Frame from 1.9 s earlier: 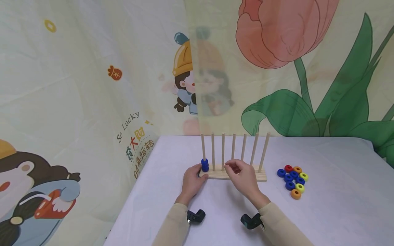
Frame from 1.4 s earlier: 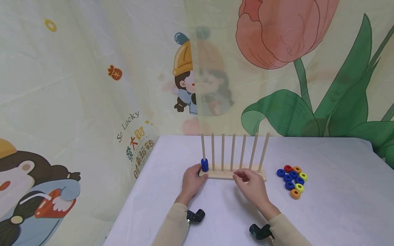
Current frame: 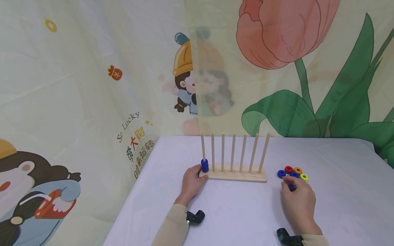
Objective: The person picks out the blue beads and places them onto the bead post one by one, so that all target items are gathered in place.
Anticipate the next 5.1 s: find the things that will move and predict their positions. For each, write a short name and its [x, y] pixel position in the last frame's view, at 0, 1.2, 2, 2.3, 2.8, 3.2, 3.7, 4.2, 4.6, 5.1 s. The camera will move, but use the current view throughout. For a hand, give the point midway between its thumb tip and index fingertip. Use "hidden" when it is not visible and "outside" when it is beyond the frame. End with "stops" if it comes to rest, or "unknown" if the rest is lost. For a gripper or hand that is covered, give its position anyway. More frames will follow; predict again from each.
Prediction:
blue bead: [291, 187] [286, 186] [276, 187] [276, 185] [266, 183] [259, 185] [251, 183] [238, 164] [224, 149] [213, 141]
right hand: [283, 181] [286, 186] [276, 188] [274, 186] [263, 182] [256, 185] [248, 182] [236, 165] [222, 151] [211, 141]

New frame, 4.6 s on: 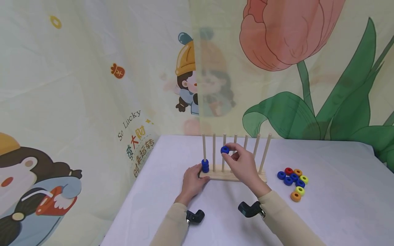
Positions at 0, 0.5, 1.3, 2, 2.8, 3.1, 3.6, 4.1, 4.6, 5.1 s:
blue bead: [225, 150] [214, 141] [205, 131] [204, 135] [205, 158] stops
right hand: [223, 151] [212, 141] [203, 131] [201, 135] [207, 133] [215, 147] [227, 169] [244, 178] [257, 179] [276, 178]

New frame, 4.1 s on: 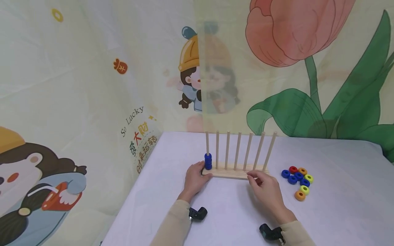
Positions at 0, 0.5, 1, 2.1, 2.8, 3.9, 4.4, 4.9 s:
blue bead: [292, 180] [292, 180] hidden [292, 180] [289, 181] [286, 174] [271, 176] [260, 179]
right hand: [247, 176] [261, 177] [280, 177] [293, 179] [289, 182] [284, 175] [268, 177] [257, 180]

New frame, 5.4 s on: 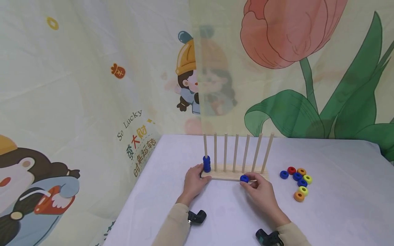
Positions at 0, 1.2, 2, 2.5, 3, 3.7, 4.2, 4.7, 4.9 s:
blue bead: [244, 178] [217, 153] [207, 132] [206, 132] [206, 136] [206, 155] stops
right hand: [242, 180] [215, 154] [204, 132] [203, 132] [203, 136] [210, 140] [219, 165] [232, 176] [239, 178]

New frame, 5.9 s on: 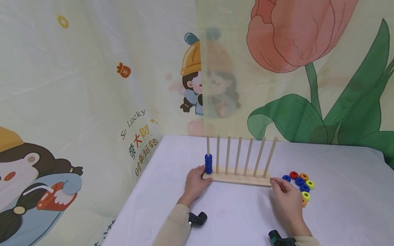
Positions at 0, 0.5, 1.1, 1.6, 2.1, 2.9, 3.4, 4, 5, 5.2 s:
blue bead: [304, 189] [304, 189] [306, 188] [301, 188] [298, 189] [292, 180] [276, 182] [262, 184] [234, 158] [229, 151]
right hand: [272, 179] [298, 179] [306, 186] [303, 188] [299, 189] [292, 180] [274, 183] [259, 184] [233, 159] [227, 151]

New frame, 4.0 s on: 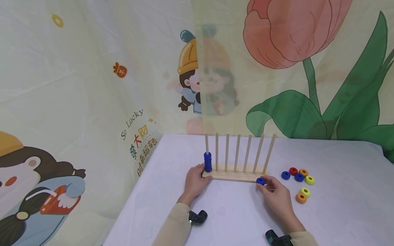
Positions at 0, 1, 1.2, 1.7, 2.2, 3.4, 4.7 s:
blue bead: [261, 181] [234, 156] [228, 149] [214, 135] [210, 131] [206, 134] [207, 151]
right hand: [259, 181] [232, 157] [226, 149] [211, 135] [207, 131] [204, 134] [226, 154]

